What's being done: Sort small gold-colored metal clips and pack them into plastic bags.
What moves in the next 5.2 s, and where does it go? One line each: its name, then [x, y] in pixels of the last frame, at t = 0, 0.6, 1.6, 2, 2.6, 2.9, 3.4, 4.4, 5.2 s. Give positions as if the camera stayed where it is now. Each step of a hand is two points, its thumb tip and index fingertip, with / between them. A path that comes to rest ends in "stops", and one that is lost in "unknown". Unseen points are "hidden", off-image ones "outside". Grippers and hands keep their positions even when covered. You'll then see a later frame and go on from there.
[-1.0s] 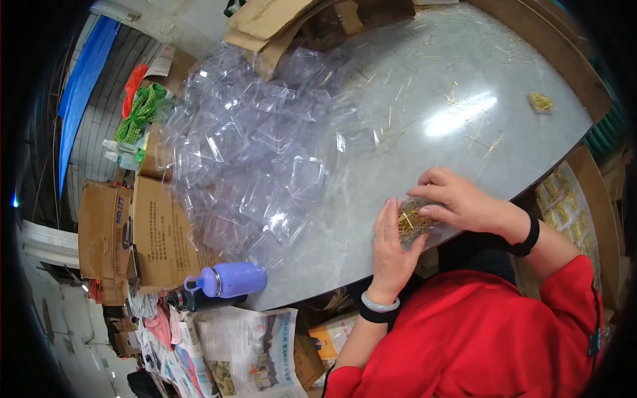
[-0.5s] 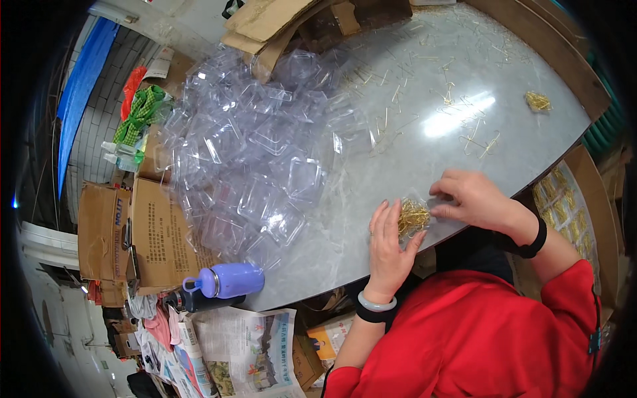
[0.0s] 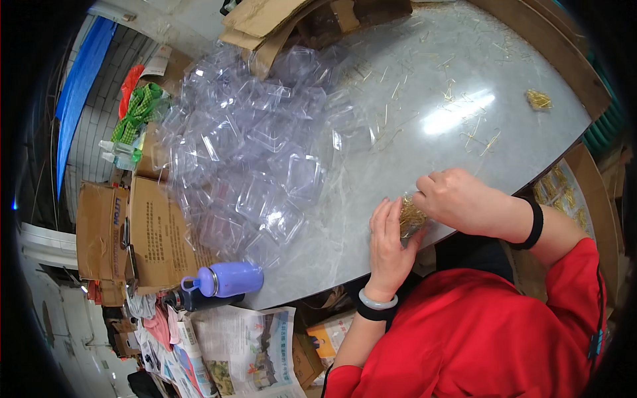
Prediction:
clear plastic box of gold clips: [410, 217] [409, 218] [409, 218] [408, 218] [412, 219] [413, 219] [409, 213] [416, 204] [420, 203]
left hand: [419, 230]/[398, 197] [420, 228]/[395, 197] [420, 230]/[393, 198] [399, 232]/[392, 200] [397, 231]/[399, 203] [411, 232]/[405, 204] [414, 233]/[394, 200] [416, 219]/[392, 198] [439, 226]/[428, 197]
right hand: [435, 205]/[433, 201] [415, 204]/[413, 192] [428, 210]/[427, 203] [430, 211]/[427, 204] [425, 218]/[425, 213] [426, 209]/[429, 205] [424, 225]/[417, 198] [434, 227]/[419, 190] [412, 185]/[398, 181]

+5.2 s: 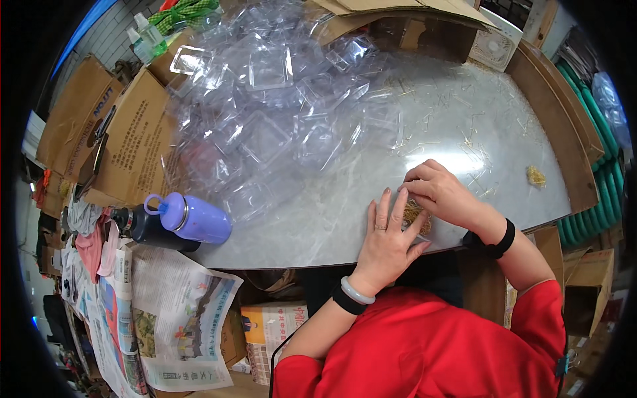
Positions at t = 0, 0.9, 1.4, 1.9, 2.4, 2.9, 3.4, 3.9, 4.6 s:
clear plastic box of gold clips: [416, 216] [417, 224] [425, 220] [424, 214] [417, 217] [424, 213] [424, 215] [380, 206] [367, 202]
small bunch of loose gold pins: [480, 186] [480, 186] [480, 186] [480, 186] [480, 186] [480, 186] [474, 183] [443, 165] [427, 199]
left hand: [424, 243]/[426, 213] [424, 244]/[422, 216] [424, 244]/[425, 214] [425, 256]/[414, 201] [400, 250]/[378, 187] [419, 244]/[413, 203] [422, 242]/[420, 203] [383, 236]/[382, 195] [407, 245]/[404, 219]
right hand: [415, 198]/[405, 189] [416, 219]/[411, 211] [438, 218]/[429, 192] [423, 238]/[432, 204] [434, 234]/[422, 209] [425, 242]/[434, 197] [461, 186]/[469, 151] [439, 172]/[436, 144] [417, 213]/[422, 175]

